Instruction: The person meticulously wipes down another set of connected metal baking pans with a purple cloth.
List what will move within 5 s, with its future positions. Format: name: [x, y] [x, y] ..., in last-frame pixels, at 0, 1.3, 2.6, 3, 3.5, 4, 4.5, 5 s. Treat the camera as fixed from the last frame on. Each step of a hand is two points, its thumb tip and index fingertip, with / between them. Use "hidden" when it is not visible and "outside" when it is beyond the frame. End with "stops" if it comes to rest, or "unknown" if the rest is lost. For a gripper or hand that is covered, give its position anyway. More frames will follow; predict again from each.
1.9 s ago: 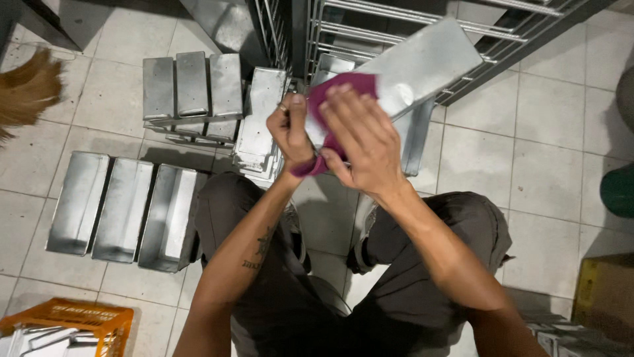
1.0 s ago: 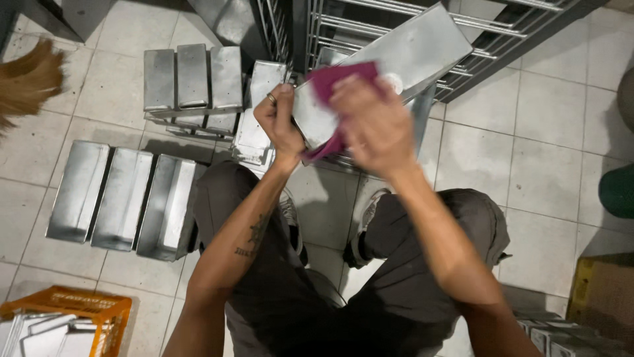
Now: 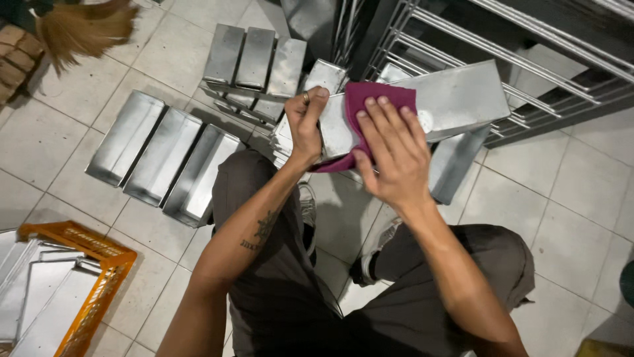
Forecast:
purple cloth: [374, 111] [380, 111] [416, 99] [411, 98] [424, 94] [388, 104] [458, 89] [377, 118]
left hand: [327, 96]/[323, 119] [329, 97]/[322, 123] [262, 63]/[268, 47] [323, 87]/[335, 69] [351, 105]/[357, 107] [356, 108]/[363, 111] [354, 108]/[356, 121] [363, 114]/[372, 119]
right hand: [360, 149]/[363, 115] [376, 143]/[371, 115] [415, 131]/[404, 105] [410, 127]/[401, 103] [411, 118]/[409, 92] [379, 136]/[374, 108] [449, 116]/[447, 89] [375, 100]/[368, 97]

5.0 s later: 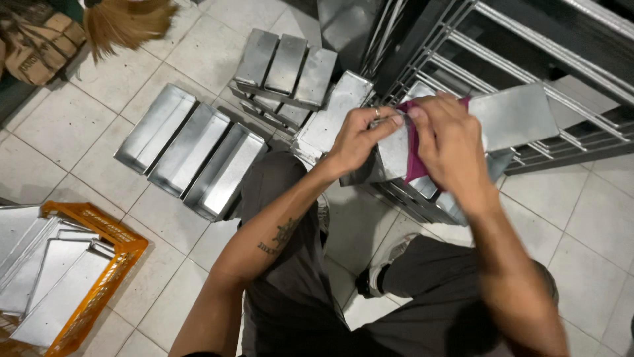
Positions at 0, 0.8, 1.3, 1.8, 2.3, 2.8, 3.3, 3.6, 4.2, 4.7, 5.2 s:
set of three connected metal loaf pans: [448, 135] [437, 152] [392, 89] [388, 95] [415, 109] [405, 100] [394, 99] [393, 103] [407, 105] [418, 121] [415, 121]
purple cloth: [418, 134] [489, 198] [428, 211] [438, 147] [338, 203] [338, 187] [333, 191] [399, 182] [354, 196] [351, 207] [412, 193]
left hand: [402, 129]/[410, 134] [302, 133]/[316, 117] [319, 144]/[326, 143] [313, 145]/[285, 113] [333, 156]/[307, 113] [323, 158]/[302, 121] [324, 153]/[293, 110] [324, 155]/[291, 112] [332, 154]/[302, 106] [348, 159]/[314, 108] [346, 160]/[314, 107]
right hand: [419, 117]/[411, 113] [532, 139]/[538, 193] [431, 198]/[446, 203] [467, 158]/[463, 163] [343, 210]/[339, 206] [338, 205]/[344, 191] [335, 200]/[335, 203] [417, 200]/[403, 189] [355, 223]/[346, 210] [357, 224]/[347, 211] [400, 215]/[398, 202]

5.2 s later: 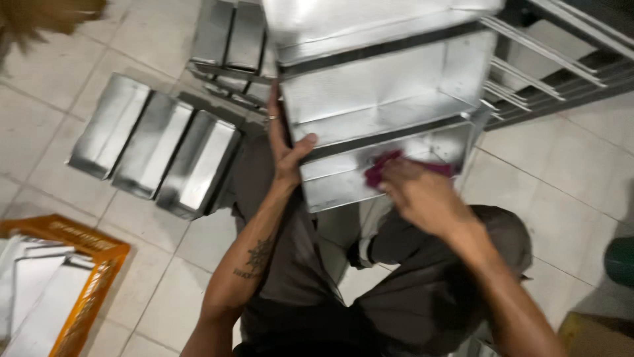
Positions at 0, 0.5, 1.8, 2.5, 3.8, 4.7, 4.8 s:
set of three connected metal loaf pans: [384, 91] [382, 94] [391, 113] [403, 108] [399, 123] [405, 123] [410, 125]
purple cloth: [388, 169] [395, 170] [402, 118] [320, 112] [369, 128] [393, 132] [357, 136]
left hand: [313, 143]/[272, 86] [315, 146]/[276, 85] [319, 151]/[283, 85] [331, 148]/[298, 83] [327, 152]/[298, 84] [336, 153]/[307, 85] [343, 155]/[312, 86]
right hand: [377, 193]/[375, 179] [392, 189]/[388, 181] [406, 144]/[407, 150] [309, 129]/[309, 100] [389, 153]/[379, 147] [400, 148]/[392, 144] [367, 152]/[356, 145]

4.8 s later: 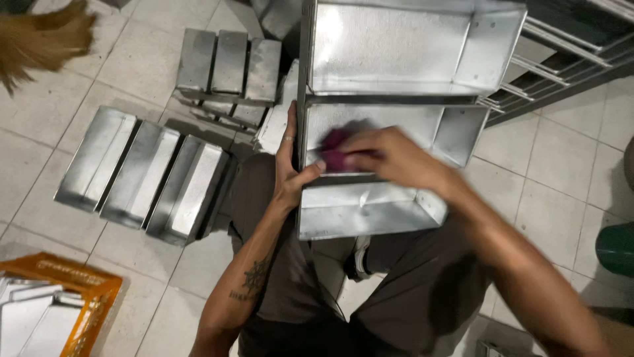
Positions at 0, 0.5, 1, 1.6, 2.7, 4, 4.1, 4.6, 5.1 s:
set of three connected metal loaf pans: [388, 137] [391, 141] [403, 156] [405, 158] [418, 178] [378, 170] [376, 170] [382, 174] [381, 172]
purple cloth: [339, 151] [371, 118] [423, 149] [414, 161] [453, 112] [428, 206] [426, 203] [432, 166] [487, 120]
left hand: [327, 170]/[293, 107] [336, 176]/[295, 106] [346, 188]/[302, 106] [348, 195]/[303, 113] [360, 221]/[320, 130] [356, 123]/[436, 43] [371, 130]/[431, 45] [587, 77]/[492, 84] [585, 76]/[508, 86]
right hand: [350, 165]/[339, 159] [397, 134]/[397, 139] [442, 179]/[421, 158] [411, 199]/[384, 177] [477, 143]/[446, 122] [402, 222]/[438, 175] [403, 218]/[437, 175] [436, 195]/[445, 150] [495, 137]/[515, 122]

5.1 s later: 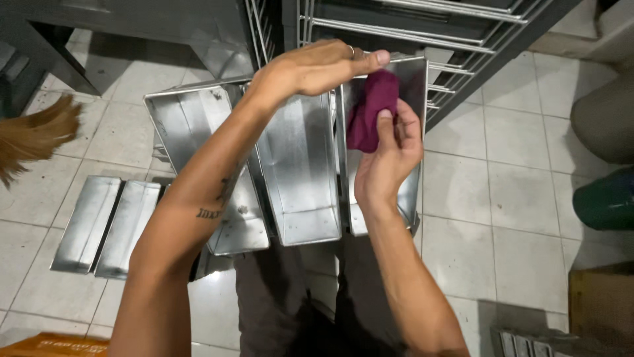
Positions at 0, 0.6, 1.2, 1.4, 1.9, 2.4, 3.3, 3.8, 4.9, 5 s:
purple cloth: [372, 109] [369, 100] [365, 91] [362, 101] [364, 135] [359, 207] [371, 238] [353, 204] hidden hidden
left hand: [390, 61]/[379, 82] [386, 61]/[339, 100] [391, 63]/[337, 87] [395, 65]/[343, 93] [394, 67]/[336, 83] [397, 75]/[354, 92] [393, 73]/[354, 97] [402, 70]/[334, 109] [409, 72]/[358, 107] [406, 74]/[354, 112]
right hand: [381, 120]/[393, 106] [353, 118]/[344, 76] [359, 129]/[349, 90] [373, 122]/[368, 89] [370, 162]/[360, 150] [387, 236]/[361, 218] [404, 260]/[363, 239] [343, 222]/[348, 213] [365, 113]/[354, 108] [365, 119]/[358, 111]

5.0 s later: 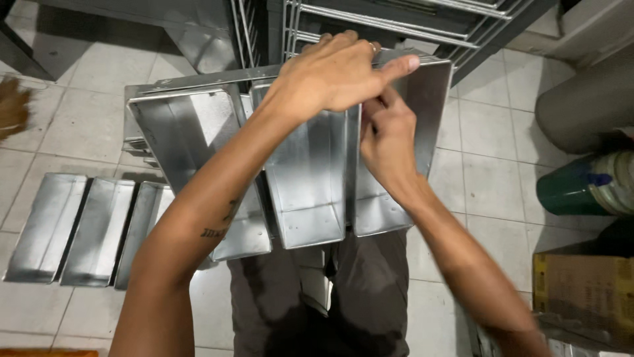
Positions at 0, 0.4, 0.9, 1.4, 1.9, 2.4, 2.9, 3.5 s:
purple cloth: hidden [420, 90] [432, 98] [425, 142] [416, 180] [414, 201] [365, 216] [367, 153]
left hand: [420, 63]/[359, 102] [421, 62]/[353, 103] [424, 65]/[361, 102] [417, 64]/[357, 101] [427, 66]/[362, 107] [425, 69]/[399, 55] [423, 61]/[354, 99] [427, 70]/[370, 84]
right hand: [368, 110]/[360, 102] [415, 130]/[416, 122] [435, 149]/[414, 119] [448, 178]/[401, 165] [428, 217]/[408, 200] [410, 232]/[394, 218] [364, 221]/[356, 196] [372, 180]/[358, 147]

